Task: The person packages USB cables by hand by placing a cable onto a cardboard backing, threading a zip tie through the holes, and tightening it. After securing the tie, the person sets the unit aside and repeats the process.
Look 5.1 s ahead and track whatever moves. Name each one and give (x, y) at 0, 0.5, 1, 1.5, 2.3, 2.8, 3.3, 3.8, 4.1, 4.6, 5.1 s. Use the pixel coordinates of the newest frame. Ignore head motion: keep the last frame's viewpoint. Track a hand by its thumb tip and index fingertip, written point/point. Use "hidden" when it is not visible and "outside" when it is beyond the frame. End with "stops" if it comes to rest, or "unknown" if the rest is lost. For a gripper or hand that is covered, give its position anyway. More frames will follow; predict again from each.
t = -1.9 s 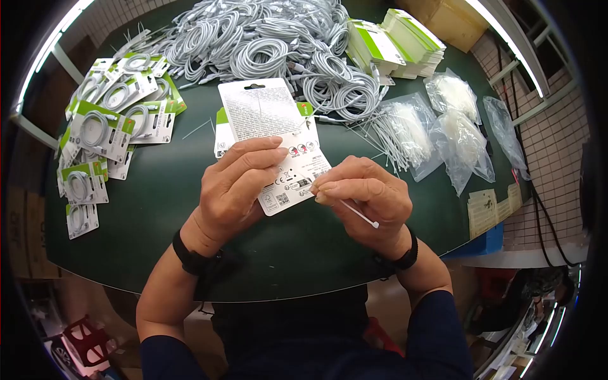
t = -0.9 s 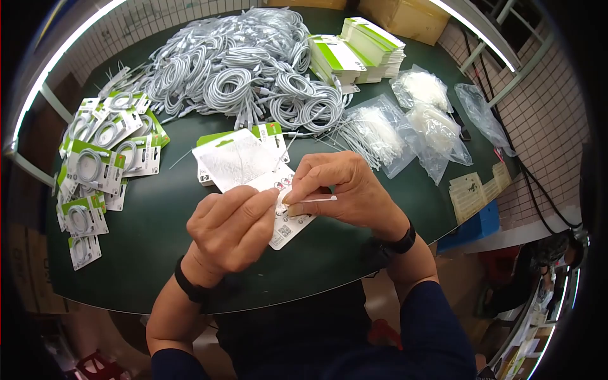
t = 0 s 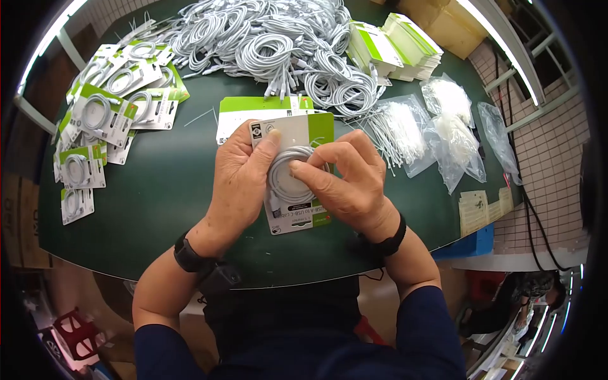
green and white backing card: (293, 173) (299, 168) (293, 154) (293, 160) (302, 178) (304, 175) (305, 175) (305, 176) (304, 176) (304, 179) (321, 187)
coiled white USB cable: (293, 175) (300, 172) (301, 159) (298, 162) (305, 180) (303, 178) (304, 180) (305, 182) (304, 183) (312, 182) (325, 196)
white zip tie: (306, 168) (306, 167) (303, 178) (306, 181) (319, 151) (310, 161) (309, 161) (311, 164) (309, 167) (311, 164) (321, 185)
left hand: (270, 128)/(285, 125) (297, 156)/(299, 135) (281, 142)/(282, 119) (283, 143)/(286, 123) (303, 161)/(305, 142) (298, 160)/(302, 141) unknown
right hand: (312, 172)/(298, 168) (309, 164)/(308, 160) (301, 206)/(312, 200) (300, 188)/(310, 190) (319, 149)/(322, 138) (317, 177)/(309, 172) (317, 172)/(310, 168) (318, 160)/(315, 154) (317, 162)/(313, 158) (333, 150)/(331, 139) (325, 155)/(317, 157)

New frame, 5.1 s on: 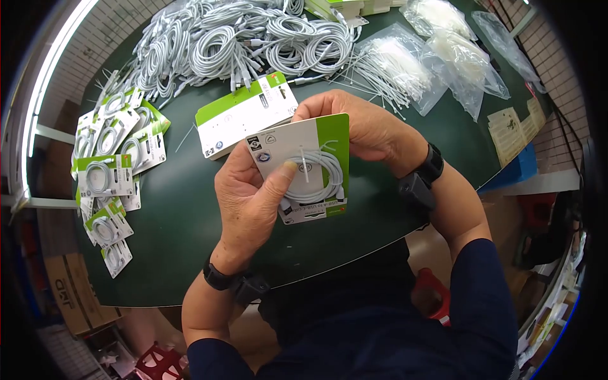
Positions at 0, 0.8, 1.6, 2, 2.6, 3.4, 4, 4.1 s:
green and white backing card: (304, 169) (293, 184) (259, 147) (263, 150) (268, 144) (60, 131) (105, 185) (105, 185)
coiled white USB cable: (313, 177) (303, 192) (260, 139) (264, 144) (272, 138) (53, 136) (99, 188) (99, 188)
white zip tie: (305, 165) (291, 135) (246, 113) (255, 118) hidden hidden hidden hidden
left hand: (290, 166)/(281, 131) (292, 173)/(277, 144) (240, 131)/(239, 114) (248, 135)/(247, 116) (258, 138)/(252, 119) (61, 154)/(67, 151) (193, 90)/(187, 80) (223, 64)/(210, 54)
right hand: (298, 131)/(294, 136) (286, 116)/(298, 115) (282, 154)/(275, 131) (285, 181)/(267, 137) (289, 139)/(277, 127) (291, 145)/(285, 140) (291, 158)/(290, 155) (291, 158)/(290, 156)

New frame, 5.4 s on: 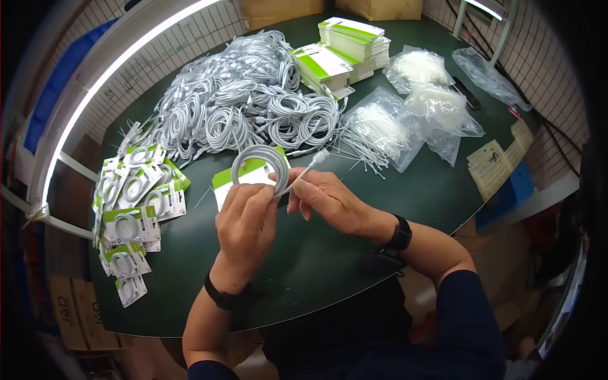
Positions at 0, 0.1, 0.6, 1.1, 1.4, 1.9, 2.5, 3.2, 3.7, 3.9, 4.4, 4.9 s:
coiled white USB cable: (260, 171) (269, 181) (288, 193) (284, 191) (283, 213) (278, 194) (277, 191) (278, 203) (279, 209) (279, 211) (290, 159) (290, 159)
green and white backing card: (249, 178) (249, 178) (249, 178) (249, 178) (249, 178) (249, 178) (249, 178) (249, 178) (249, 178) (249, 178) (249, 178) (261, 180)
left hand: (269, 193)/(269, 189) (276, 204)/(281, 199) (283, 217)/(285, 213) (260, 196)/(263, 182) (269, 205)/(270, 189) (251, 201)/(211, 174) (296, 227)/(288, 194) (284, 231)/(292, 222) (282, 239)/(292, 230) (282, 239)/(292, 232) (253, 198)/(239, 168) (254, 210)/(244, 175)
right hand: (297, 178)/(278, 190) (298, 174)/(281, 187) (292, 179)/(278, 191) (289, 182)/(277, 190) (282, 197)/(283, 215) (284, 188)/(292, 208) (281, 188)/(278, 171) (296, 224)/(283, 212) (304, 232)/(293, 220) (302, 232)/(294, 224) (305, 185)/(301, 175) (305, 181)/(301, 172)

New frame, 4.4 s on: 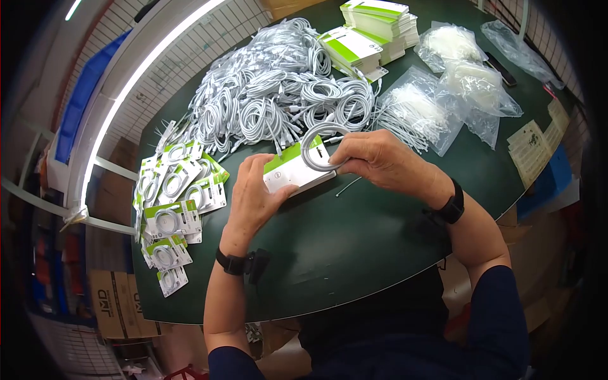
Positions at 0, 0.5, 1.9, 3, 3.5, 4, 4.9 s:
coiled white USB cable: (326, 146) (327, 145) (296, 203) stops
green and white backing card: (297, 166) (299, 169) (302, 234) (299, 206) (304, 204) (308, 206) (304, 202)
left hand: (291, 188)/(275, 158) (293, 199)/(281, 165) (282, 240)/(310, 238) (304, 224)/(309, 205) (288, 205)/(290, 194) (288, 205)/(294, 198) (293, 206)/(294, 197)
right hand: (341, 173)/(336, 164) (341, 169)/(336, 160) (316, 221)/(305, 219) (319, 226)/(308, 219) (316, 234)/(302, 220) (316, 231)/(305, 221) (311, 227)/(302, 219)

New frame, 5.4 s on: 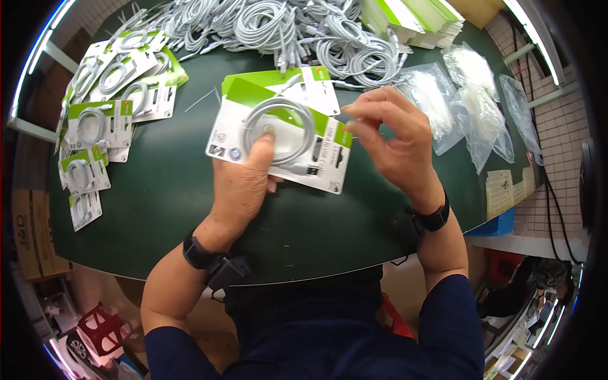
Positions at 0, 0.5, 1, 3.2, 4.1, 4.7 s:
coiled white USB cable: (279, 131) (228, 99) (263, 150) (419, 273) stops
green and white backing card: (280, 135) (245, 106) (263, 142) (351, 275) stops
white zip tie: (355, 136) (337, 138) (365, 93) (375, 205) (367, 235) (385, 216)
left hand: (269, 132)/(268, 117) (219, 105)/(217, 96) (247, 152)/(246, 140) (327, 258)/(351, 245) stops
right hand: (345, 135)/(344, 118) (358, 141)/(362, 135) (384, 108)/(387, 110) (347, 225)/(356, 217) (349, 238)/(359, 232) (351, 234)/(359, 225)

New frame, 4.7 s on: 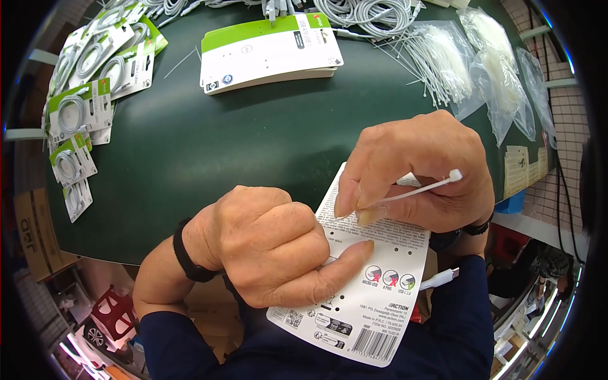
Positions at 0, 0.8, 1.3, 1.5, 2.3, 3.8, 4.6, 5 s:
coiled white USB cable: (439, 278) (438, 277) (439, 274) (438, 273) (438, 265) (282, 55) (290, 61) (294, 66)
green and white backing card: (353, 269) (352, 268) (353, 266) (353, 266) (354, 265) (276, 50) (284, 56) (290, 59)
white zip tie: (404, 195) (398, 196) (380, 182) (380, 183) (376, 207) (315, 103) (291, 121) (291, 112)
left hand: (324, 248)/(356, 239) (322, 248)/(355, 238) (322, 248)/(354, 236) (321, 248)/(352, 236) (324, 244)/(354, 231) (266, 60)/(250, 44) (274, 67)/(260, 45) (279, 69)/(264, 48)
right hand: (359, 223)/(370, 210) (354, 225)/(367, 210) (343, 211)/(366, 195) (344, 211)/(362, 193) (348, 231)/(347, 218) (325, 109)/(326, 97) (299, 131)/(299, 124) (304, 130)/(300, 125)

